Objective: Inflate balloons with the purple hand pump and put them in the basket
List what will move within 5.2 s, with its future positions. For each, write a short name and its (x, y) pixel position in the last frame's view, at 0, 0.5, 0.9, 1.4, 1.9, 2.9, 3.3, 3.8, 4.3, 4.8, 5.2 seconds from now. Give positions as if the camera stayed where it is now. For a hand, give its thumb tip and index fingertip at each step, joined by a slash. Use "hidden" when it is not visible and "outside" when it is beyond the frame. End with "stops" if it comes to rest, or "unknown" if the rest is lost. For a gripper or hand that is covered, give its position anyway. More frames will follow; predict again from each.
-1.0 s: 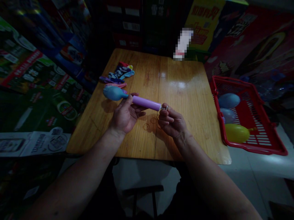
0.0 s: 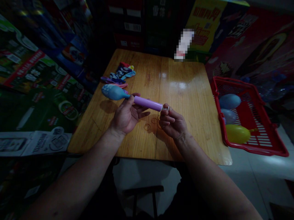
purple hand pump: (147, 104) (146, 105) (146, 104) (145, 104) (147, 106) (148, 105) (145, 104) (140, 97) (134, 97) (145, 103) (145, 104)
light blue patterned balloon: (114, 92) (110, 90) (115, 93) (108, 89) (113, 96) (116, 94) (106, 93) (98, 91) (95, 86) (111, 94) (110, 93)
left hand: (133, 94)/(140, 96) (127, 92)/(134, 93) (129, 93)/(135, 94) (132, 95)/(138, 97) (132, 96)/(138, 97) (134, 96)/(140, 96) (127, 93)/(135, 93) (126, 91)/(133, 92) (121, 89)/(129, 90) (127, 92)/(134, 92) (132, 96)/(139, 97)
right hand: (165, 108)/(165, 107) (165, 108)/(166, 107) (167, 107)/(167, 106) (163, 109)/(162, 108) (165, 107)/(165, 107) (164, 109)/(166, 107) (166, 108)/(166, 107) (172, 105)/(173, 104) (172, 105)/(173, 104) (169, 106)/(170, 105) (163, 109)/(164, 108)

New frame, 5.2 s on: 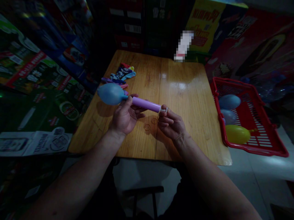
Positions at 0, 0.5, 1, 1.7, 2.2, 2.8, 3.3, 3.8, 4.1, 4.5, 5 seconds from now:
purple hand pump: (145, 105) (146, 107) (142, 103) (147, 106) (143, 104) (145, 107) (137, 99) (138, 102) (145, 105) (135, 98) (139, 101)
light blue patterned balloon: (111, 94) (110, 95) (103, 93) (113, 92) (101, 95) (107, 94) (95, 89) (105, 87) (112, 92) (92, 91) (102, 86)
left hand: (133, 97)/(139, 97) (130, 97)/(137, 97) (125, 93)/(132, 93) (131, 96)/(138, 96) (125, 94)/(132, 94) (126, 95)/(134, 96) (122, 92)/(130, 92) (121, 92)/(129, 93) (131, 96)/(138, 97) (121, 91)/(129, 92) (123, 93)/(129, 93)
right hand: (163, 110)/(164, 108) (163, 110)/(164, 109) (169, 108)/(169, 107) (165, 109)/(165, 108) (168, 108)/(169, 107) (165, 109)/(166, 108) (170, 107)/(172, 106) (168, 108)/(170, 108) (162, 110)/(162, 110) (171, 107)/(172, 106) (169, 107)/(171, 106)

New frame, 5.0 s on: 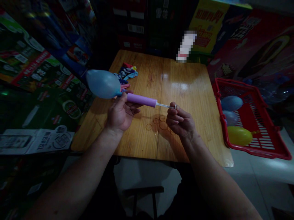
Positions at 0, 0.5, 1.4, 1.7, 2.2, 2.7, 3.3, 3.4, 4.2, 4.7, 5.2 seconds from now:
purple hand pump: (141, 100) (146, 104) stops
light blue patterned balloon: (105, 84) (108, 87) (107, 91) (106, 91) (108, 85) (112, 89) (115, 86) (106, 88) (114, 88) (110, 91) (109, 88)
left hand: (125, 91)/(132, 92) (130, 93)/(136, 94) (130, 93)/(137, 94) (129, 93)/(135, 94) (131, 94)/(137, 95) (133, 95)/(138, 97) (132, 96)/(139, 98) (131, 94)/(138, 96) (132, 95)/(138, 97) (134, 95)/(139, 97) (131, 94)/(136, 94)
right hand: (171, 106)/(173, 105) (166, 108)/(167, 107) (169, 107)/(169, 107) (168, 108)/(168, 107) (164, 109)/(163, 108) (163, 110)/(163, 110) (163, 110)/(163, 110) (165, 109)/(166, 110) (164, 111)/(165, 110) (165, 109)/(164, 108) (167, 108)/(167, 107)

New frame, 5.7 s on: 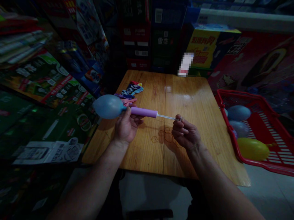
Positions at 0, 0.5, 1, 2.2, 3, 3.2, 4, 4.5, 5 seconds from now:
purple hand pump: (143, 112) (145, 113) (151, 117) (144, 115) (154, 121) (155, 123) (154, 120) (155, 117) (147, 119)
light blue patterned balloon: (108, 107) (114, 101) (117, 108) (112, 104) (120, 106) (124, 108) (106, 107) (85, 110) (77, 128)
left hand: (134, 109)/(137, 108) (134, 108)/(138, 108) (137, 110)/(141, 110) (132, 109)/(137, 108) (142, 113)/(146, 114) (143, 115)/(147, 115) (125, 112)/(129, 114) (109, 117)/(116, 118) (103, 143)/(112, 141)
right hand: (176, 121)/(177, 119) (177, 120)/(177, 119) (176, 121)/(176, 121) (175, 122)/(176, 121) (167, 122)/(164, 128) (163, 125)/(162, 128) (161, 128)/(161, 121) (155, 124)/(158, 125) (121, 147)/(126, 148)

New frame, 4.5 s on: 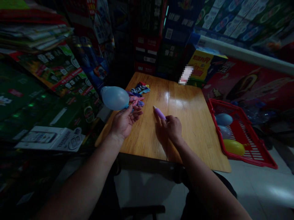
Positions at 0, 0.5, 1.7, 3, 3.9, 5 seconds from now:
purple hand pump: (160, 114) (154, 114) stops
light blue patterned balloon: (115, 98) (114, 109) outside outside outside (156, 219)
thin rubber band: hidden hidden hidden (160, 141) (161, 172) (160, 182)
left hand: (133, 106)/(136, 108) (133, 122)/(137, 123) outside (150, 189)/(150, 191) (160, 188)/(157, 179) (161, 191)/(154, 173)
right hand: (162, 119)/(164, 120) (143, 129)/(144, 132) outside (161, 148)/(158, 147) (164, 175)/(167, 176) (164, 193)/(168, 193)

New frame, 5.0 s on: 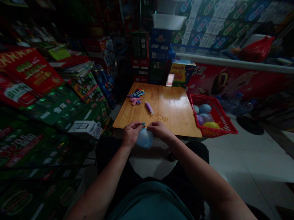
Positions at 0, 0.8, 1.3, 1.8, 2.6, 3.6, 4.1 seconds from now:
light blue patterned balloon: (144, 138) (145, 140) (145, 142) (146, 143) (148, 146) (167, 129) (199, 118)
left hand: (145, 124)/(143, 123) (148, 126)/(145, 126) (149, 126)/(148, 124) (151, 129)/(151, 128) (151, 132)/(152, 130) (165, 118)/(161, 119) (197, 110)/(195, 112)
right hand: (147, 128)/(150, 130) (146, 128)/(148, 129) (150, 127)/(154, 127) (149, 126)/(151, 128) (146, 128)/(148, 130) (173, 126)/(168, 121) (204, 113)/(198, 115)

